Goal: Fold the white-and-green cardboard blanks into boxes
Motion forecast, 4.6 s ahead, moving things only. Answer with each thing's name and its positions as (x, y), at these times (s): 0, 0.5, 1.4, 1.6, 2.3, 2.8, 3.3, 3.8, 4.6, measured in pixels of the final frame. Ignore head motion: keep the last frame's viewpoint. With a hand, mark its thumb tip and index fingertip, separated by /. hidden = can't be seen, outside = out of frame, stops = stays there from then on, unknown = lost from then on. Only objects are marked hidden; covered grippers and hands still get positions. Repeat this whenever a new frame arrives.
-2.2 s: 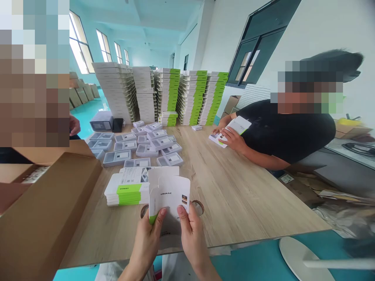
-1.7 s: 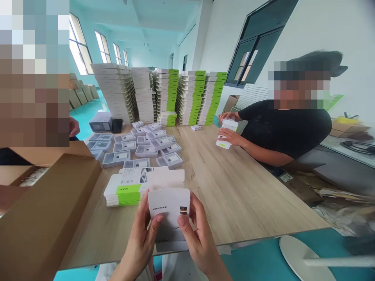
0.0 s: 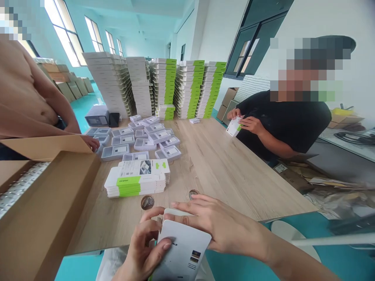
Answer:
white-and-green cardboard box: (182, 251) (194, 230) (179, 245) (183, 225) (175, 217) (171, 216) (171, 213) (177, 215) (174, 216)
right hand: (184, 244)/(160, 220) (187, 218)/(193, 222) (174, 215)/(193, 214) (172, 208)/(186, 216) (171, 195)/(171, 194) (169, 190)/(175, 198) (168, 187)/(175, 194) (190, 194)/(204, 206) (185, 191)/(191, 206)

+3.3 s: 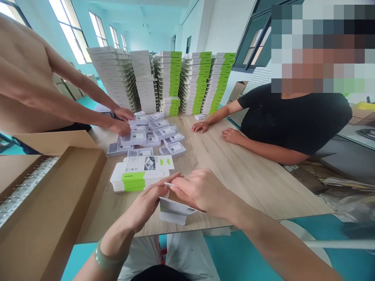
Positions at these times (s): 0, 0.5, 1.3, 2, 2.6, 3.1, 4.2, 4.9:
white-and-green cardboard box: (175, 209) (181, 211) (179, 213) (180, 209) (178, 206) (177, 192) (175, 185) (176, 185)
left hand: (167, 187)/(180, 178) (174, 189)/(179, 186) (183, 188)/(178, 190) (187, 188)/(193, 186) (164, 201)/(164, 188) (164, 186)/(165, 179) (165, 173)/(170, 176) (165, 166)/(173, 169)
right hand: (172, 184)/(179, 191) (194, 191)/(209, 203) (190, 188)/(195, 203) (193, 185)/(189, 199) (190, 183)/(186, 198) (191, 182)/(182, 195) (188, 177)/(191, 180) (189, 165)/(183, 170)

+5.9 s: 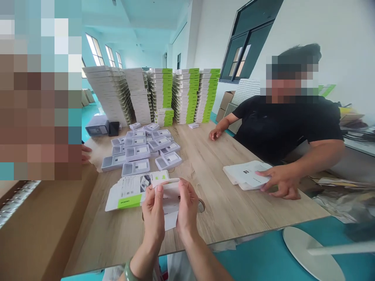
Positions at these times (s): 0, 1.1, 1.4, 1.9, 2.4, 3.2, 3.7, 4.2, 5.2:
left hand: (160, 184)/(167, 186) (163, 184)/(162, 186) (163, 185)/(163, 188) (164, 188)/(160, 192) (160, 192)/(161, 193) (163, 190)/(164, 192) (163, 193)/(166, 192) (164, 193)/(166, 193) (157, 187)/(166, 184)
right hand: (180, 179)/(175, 184) (182, 181)/(181, 184) (178, 183)/(176, 185) (182, 188)/(181, 187) (179, 191)/(177, 194) (184, 192)/(181, 189) (184, 188)/(176, 195) (182, 188)/(176, 194) (184, 186)/(172, 184)

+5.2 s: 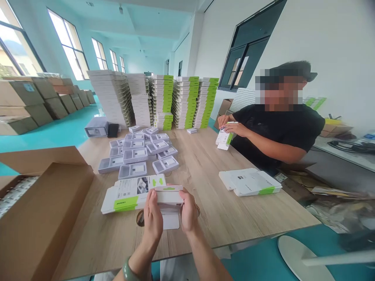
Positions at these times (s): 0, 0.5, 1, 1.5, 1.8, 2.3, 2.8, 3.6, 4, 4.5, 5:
white-and-green cardboard box: (169, 205) (170, 211) (169, 224) (165, 235) (166, 239) (177, 231) (186, 200) (193, 171) (190, 173) stops
white-and-green cardboard box: (131, 193) (131, 193) (131, 193) (131, 193) (131, 193) (131, 193) (135, 192) (137, 186) (162, 213) (166, 238) (170, 224)
left hand: (153, 189)/(162, 188) (162, 187)/(163, 185) (164, 197)/(169, 190) (161, 194)/(166, 191) (162, 199)/(163, 197) (157, 196)/(158, 195) (137, 204)/(139, 191) (124, 188)/(128, 187) (147, 201)/(153, 200) (148, 232)/(169, 225) (160, 211)/(163, 207)
right hand: (179, 189)/(168, 187) (180, 180)/(169, 180) unknown

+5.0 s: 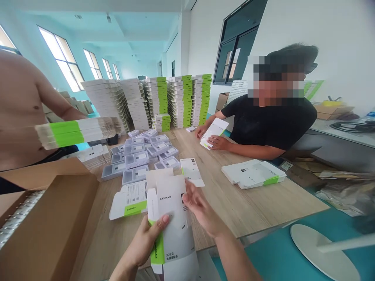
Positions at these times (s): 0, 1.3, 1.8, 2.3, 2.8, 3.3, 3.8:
white-and-green cardboard box: (171, 222) (178, 242) (179, 252) (185, 260) (189, 266) (193, 265) (194, 265)
left hand: (166, 212)/(169, 207) (168, 235)/(161, 234) (169, 233)/(175, 226) (173, 251)/(185, 246) (176, 263)/(188, 253) (178, 265)/(182, 253) (174, 259)/(181, 240)
right hand: (183, 192)/(178, 181) (200, 233)/(190, 228) (196, 231)/(187, 232) (185, 218)/(175, 205) (196, 240)/(179, 236) (185, 244)/(204, 234) (178, 232)/(197, 238)

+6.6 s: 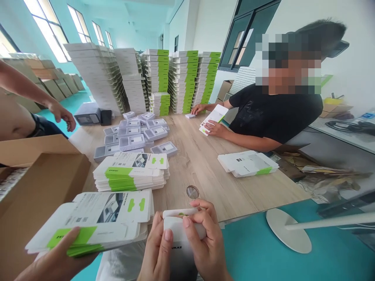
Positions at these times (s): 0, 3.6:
white-and-green cardboard box: (182, 238) (194, 212)
left hand: (164, 229)/(178, 215) (176, 193)/(181, 195)

